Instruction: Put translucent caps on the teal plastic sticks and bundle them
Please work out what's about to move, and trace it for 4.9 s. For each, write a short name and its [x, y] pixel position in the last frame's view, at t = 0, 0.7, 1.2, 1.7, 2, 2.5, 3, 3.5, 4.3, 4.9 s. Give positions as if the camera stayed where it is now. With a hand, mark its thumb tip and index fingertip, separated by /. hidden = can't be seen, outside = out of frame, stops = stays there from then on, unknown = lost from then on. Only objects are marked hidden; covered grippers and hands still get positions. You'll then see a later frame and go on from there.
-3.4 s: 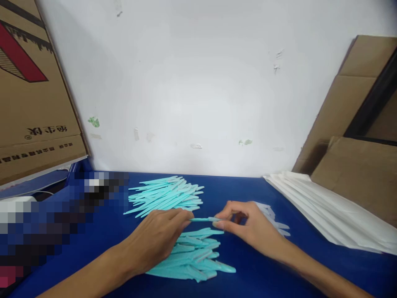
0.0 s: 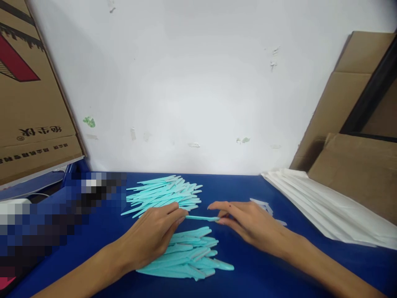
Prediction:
teal plastic stick: [191, 218] [156, 187] hidden hidden hidden hidden hidden hidden hidden hidden
teal plastic stick: hidden [180, 235] [180, 235] [180, 235] [182, 234] [178, 218] [187, 221] [180, 205] hidden hidden
translucent cap: hidden hidden [255, 204] [253, 208] [247, 202] [216, 206] [208, 219] [200, 201] hidden hidden
translucent cap: hidden hidden hidden hidden hidden hidden hidden hidden [243, 210] [216, 218]
left hand: [181, 218]/[189, 221] [156, 190]/[157, 193] [164, 197]/[167, 196] [180, 238]/[182, 238] [179, 233]/[179, 236] [182, 220]/[187, 218] [185, 224]/[193, 222] [176, 212]/[187, 205] [183, 232]/[183, 234] [178, 228]/[185, 231]
right hand: [221, 220]/[209, 209] [240, 190]/[240, 190] [256, 205]/[255, 205] [252, 207]/[252, 210] [246, 201]/[248, 201] [219, 206]/[225, 207] [211, 220]/[217, 222] [219, 207]/[215, 204] [244, 207]/[246, 212] [223, 220]/[212, 218]

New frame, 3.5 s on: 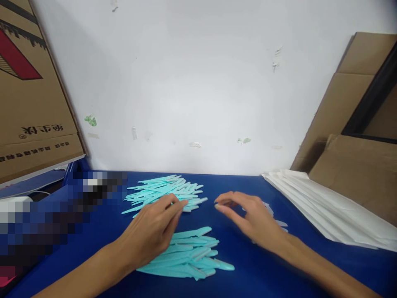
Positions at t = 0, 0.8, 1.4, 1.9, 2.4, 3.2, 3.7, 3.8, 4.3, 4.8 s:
teal plastic stick: hidden [185, 234] [182, 228] [189, 223] [183, 206] hidden hidden hidden hidden hidden
translucent cap: hidden [244, 210] [217, 217] [214, 219] [206, 201] hidden hidden hidden hidden hidden
teal plastic stick: hidden hidden [180, 230] [180, 231] [180, 231] [180, 231] [179, 226] [179, 224] [189, 214] [191, 220]
translucent cap: hidden hidden hidden hidden hidden [247, 200] [231, 197] [227, 203] [217, 211] [211, 219]
left hand: [178, 211]/[189, 205] [184, 231]/[184, 233] [179, 228]/[186, 231] [184, 225]/[189, 227] [179, 210]/[183, 210] [175, 211]/[176, 213] [179, 225]/[182, 232] [180, 223]/[183, 229] [181, 216]/[188, 216] [184, 223]/[195, 223]
right hand: [220, 207]/[216, 204] [245, 207]/[247, 213] [224, 220]/[214, 218] [220, 223]/[211, 219] [224, 208]/[215, 197] [256, 199]/[252, 205] [235, 200]/[226, 198] [229, 203]/[225, 202] [216, 214]/[227, 214] [213, 222]/[216, 226]

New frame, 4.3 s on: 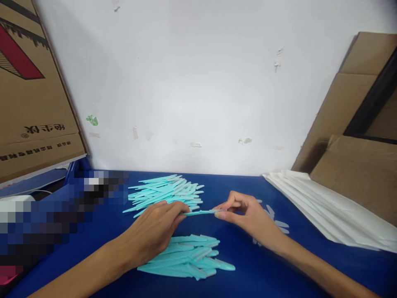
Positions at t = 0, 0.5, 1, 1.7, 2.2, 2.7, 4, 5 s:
teal plastic stick: [190, 214] [193, 220] [165, 190] hidden hidden hidden hidden hidden
translucent cap: [218, 211] [212, 219] hidden hidden hidden hidden hidden hidden
teal plastic stick: hidden hidden hidden [179, 236] [183, 212] [188, 216] hidden hidden
translucent cap: hidden [241, 201] [241, 201] [233, 199] [220, 207] [211, 216] hidden hidden
translucent cap: hidden hidden hidden hidden hidden [255, 200] hidden [219, 205]
left hand: [183, 216]/[189, 216] [185, 223]/[196, 223] [159, 193]/[170, 189] [179, 237]/[181, 240] [182, 215]/[184, 216] [189, 217]/[189, 217] [176, 215]/[179, 219] [181, 215]/[185, 214]
right hand: [218, 214]/[228, 214] [214, 222]/[217, 226] [242, 191]/[238, 187] [243, 199]/[232, 202] [222, 209]/[216, 206] [217, 221]/[208, 216] unknown

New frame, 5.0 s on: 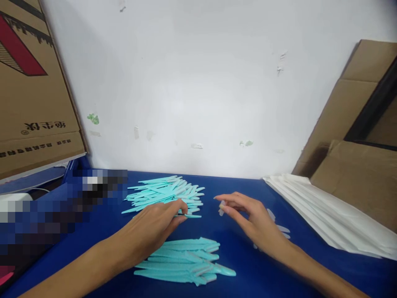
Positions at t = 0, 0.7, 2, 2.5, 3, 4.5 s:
teal plastic stick: [177, 216] [186, 218] hidden hidden hidden hidden
teal plastic stick: hidden hidden [183, 242] [181, 239] [185, 217] [164, 198]
translucent cap: hidden hidden [261, 223] [250, 220] [221, 212] [179, 204]
left hand: [183, 218]/[186, 216] [188, 221]/[196, 216] [186, 240]/[189, 240] [183, 237]/[185, 241] [183, 220]/[188, 220] [164, 200]/[171, 197]
right hand: [225, 207]/[216, 198] [220, 213]/[219, 211] [264, 231]/[260, 225] [246, 215]/[246, 220] [232, 215]/[215, 207] [228, 214]/[215, 206]

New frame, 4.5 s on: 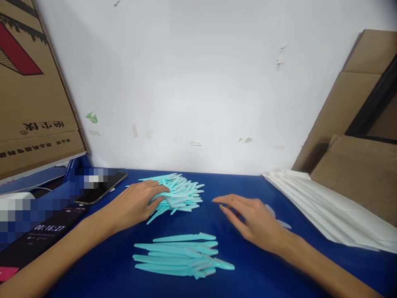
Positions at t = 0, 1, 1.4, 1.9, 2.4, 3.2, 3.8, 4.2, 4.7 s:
teal plastic stick: [185, 238] [185, 238] [185, 238] [185, 238] [186, 231] [187, 221] [191, 218] [191, 218] [192, 214]
translucent cap: hidden hidden hidden hidden [259, 225] [237, 235] [224, 223] [218, 221] [218, 213]
left hand: [163, 196]/[169, 194] [162, 188]/[166, 186] [165, 190]/[168, 188] [181, 228]/[182, 229] [181, 232]/[182, 238] [183, 223]/[187, 223] [184, 221]/[189, 219] [182, 220]/[188, 220] [182, 218]/[189, 218]
right hand: [226, 209]/[213, 202] [224, 214]/[211, 211] [224, 213]/[213, 211] [231, 201]/[220, 197] [258, 226]/[255, 223] [233, 236]/[236, 234] [223, 223]/[226, 226] [221, 222]/[219, 223] [223, 212]/[219, 212]

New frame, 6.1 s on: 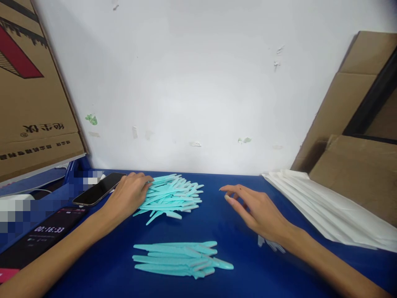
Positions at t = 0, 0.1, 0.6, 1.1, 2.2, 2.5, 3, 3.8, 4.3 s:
teal plastic stick: hidden hidden hidden hidden [186, 223] [185, 216] [191, 223] [164, 193] [161, 195]
translucent cap: hidden hidden [263, 217] [261, 216] [221, 209] [217, 214] [210, 222] hidden hidden
left hand: [151, 182]/[153, 183] [152, 184]/[154, 186] [173, 206]/[175, 211] [177, 226]/[184, 231] [183, 223]/[186, 226] [181, 216]/[186, 219] [187, 223]/[193, 227] [167, 195]/[169, 194] [164, 196]/[163, 193]
right hand: [231, 199]/[221, 190] [231, 199]/[221, 190] [250, 183]/[249, 183] [265, 217]/[263, 218] [222, 212]/[213, 208] [218, 214]/[220, 217] [210, 225]/[218, 232] [231, 196]/[224, 195] [228, 199]/[222, 198]

